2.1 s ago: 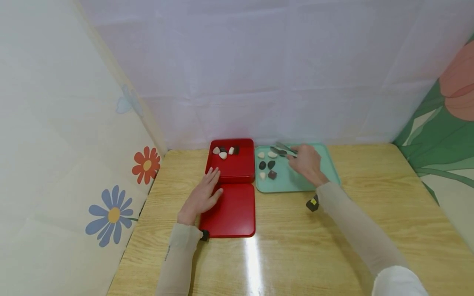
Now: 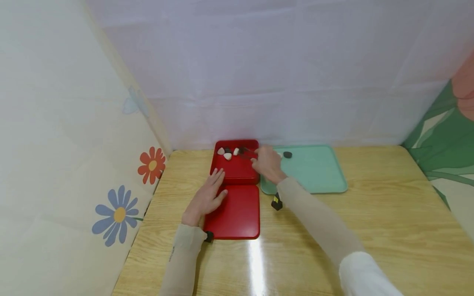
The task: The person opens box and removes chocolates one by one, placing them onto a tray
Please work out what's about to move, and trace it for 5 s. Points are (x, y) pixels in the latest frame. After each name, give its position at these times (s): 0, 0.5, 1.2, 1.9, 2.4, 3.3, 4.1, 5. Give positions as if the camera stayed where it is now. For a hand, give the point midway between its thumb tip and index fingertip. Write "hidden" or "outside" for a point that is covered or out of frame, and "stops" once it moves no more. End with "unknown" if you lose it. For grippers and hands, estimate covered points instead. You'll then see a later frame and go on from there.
metal tongs: (250, 153) (249, 153) (248, 153) (249, 152) (250, 151) (259, 153) (271, 157) (285, 165)
dark oval chocolate: (241, 151) (241, 151) (242, 151) (242, 150) (242, 148) (246, 148) (256, 149) (268, 153)
right hand: (245, 156) (244, 158) (244, 160) (245, 158) (245, 153) (252, 156) (264, 160) (279, 168)

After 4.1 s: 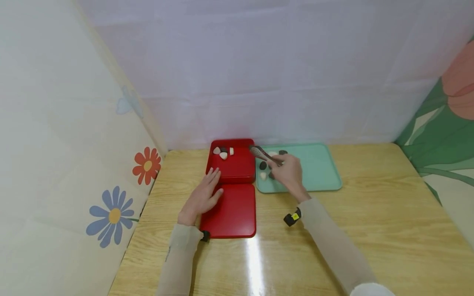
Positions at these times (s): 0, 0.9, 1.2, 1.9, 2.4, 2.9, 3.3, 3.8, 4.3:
metal tongs: (267, 156) (281, 164) (282, 166) (288, 169) (295, 170) (296, 172) (296, 172) (296, 171) (300, 170)
dark oval chocolate: (252, 148) (264, 152) (267, 155) (273, 159) (280, 161) (282, 164) stops
right hand: (261, 159) (275, 166) (278, 169) (284, 172) (291, 174) (293, 176) (293, 176) (292, 175) (297, 174)

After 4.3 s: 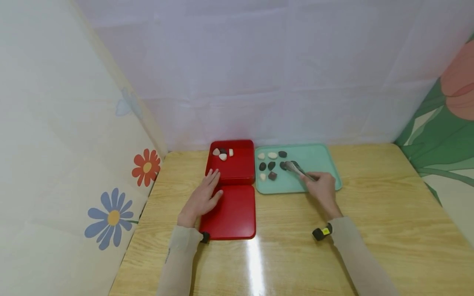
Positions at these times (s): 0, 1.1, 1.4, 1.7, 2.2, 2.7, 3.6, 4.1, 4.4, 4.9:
metal tongs: (300, 171) (283, 161) (274, 160) (266, 157) (252, 153) (249, 152) (243, 153) stops
right hand: (296, 175) (278, 165) (268, 164) (260, 161) (247, 157) (242, 153) (236, 157) (234, 159) stops

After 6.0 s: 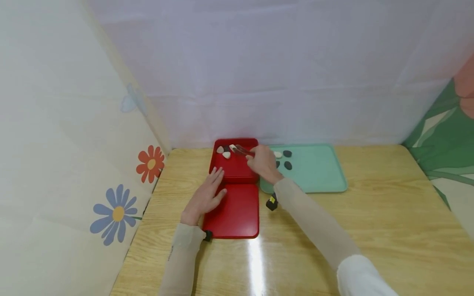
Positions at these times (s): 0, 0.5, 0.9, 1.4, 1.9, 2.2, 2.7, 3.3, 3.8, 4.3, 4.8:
metal tongs: (245, 152) (251, 152) (257, 153) (267, 157) (276, 158) (283, 160) (292, 165) (297, 171) (300, 177) (303, 182) (305, 183)
white oval chocolate: (233, 147) (236, 147) (241, 146) (249, 148) (257, 147) (263, 148) (272, 152) (278, 159) (280, 165) (284, 171) (286, 173)
right hand: (240, 155) (245, 156) (251, 157) (262, 162) (270, 162) (276, 163) (287, 168) (292, 174) (294, 180) (298, 184) (300, 186)

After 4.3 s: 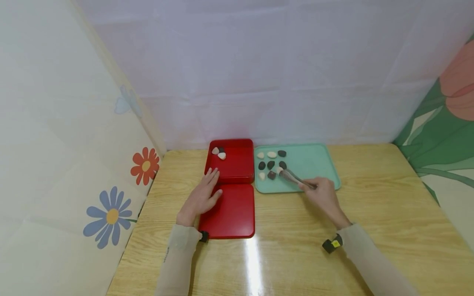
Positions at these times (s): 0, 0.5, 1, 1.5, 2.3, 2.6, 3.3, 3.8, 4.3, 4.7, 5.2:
metal tongs: (298, 181) (300, 182) (301, 182) (302, 177) (282, 163) (274, 160) (255, 152) (244, 154) (235, 156) stops
right hand: (292, 183) (295, 185) (296, 184) (297, 180) (278, 167) (269, 166) (249, 156) (238, 158) (232, 161) stops

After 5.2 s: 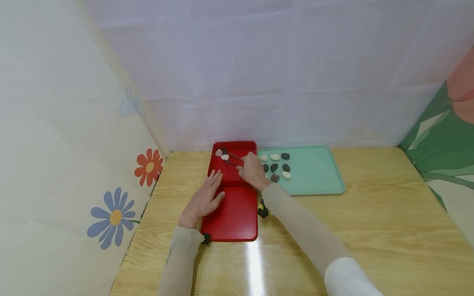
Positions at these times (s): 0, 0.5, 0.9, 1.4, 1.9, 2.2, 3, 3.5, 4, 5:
metal tongs: (236, 160) (234, 160) (235, 160) (237, 157) (243, 155) (245, 155) (262, 156) (275, 154) (287, 154) (305, 156)
white heart-shaped chocolate: (225, 157) (226, 157) (225, 156) (227, 154) (232, 150) (232, 150) (249, 148) (260, 146) (273, 145) (292, 147)
right hand: (232, 165) (231, 165) (231, 164) (234, 162) (239, 160) (240, 161) (257, 159) (269, 157) (281, 157) (299, 159)

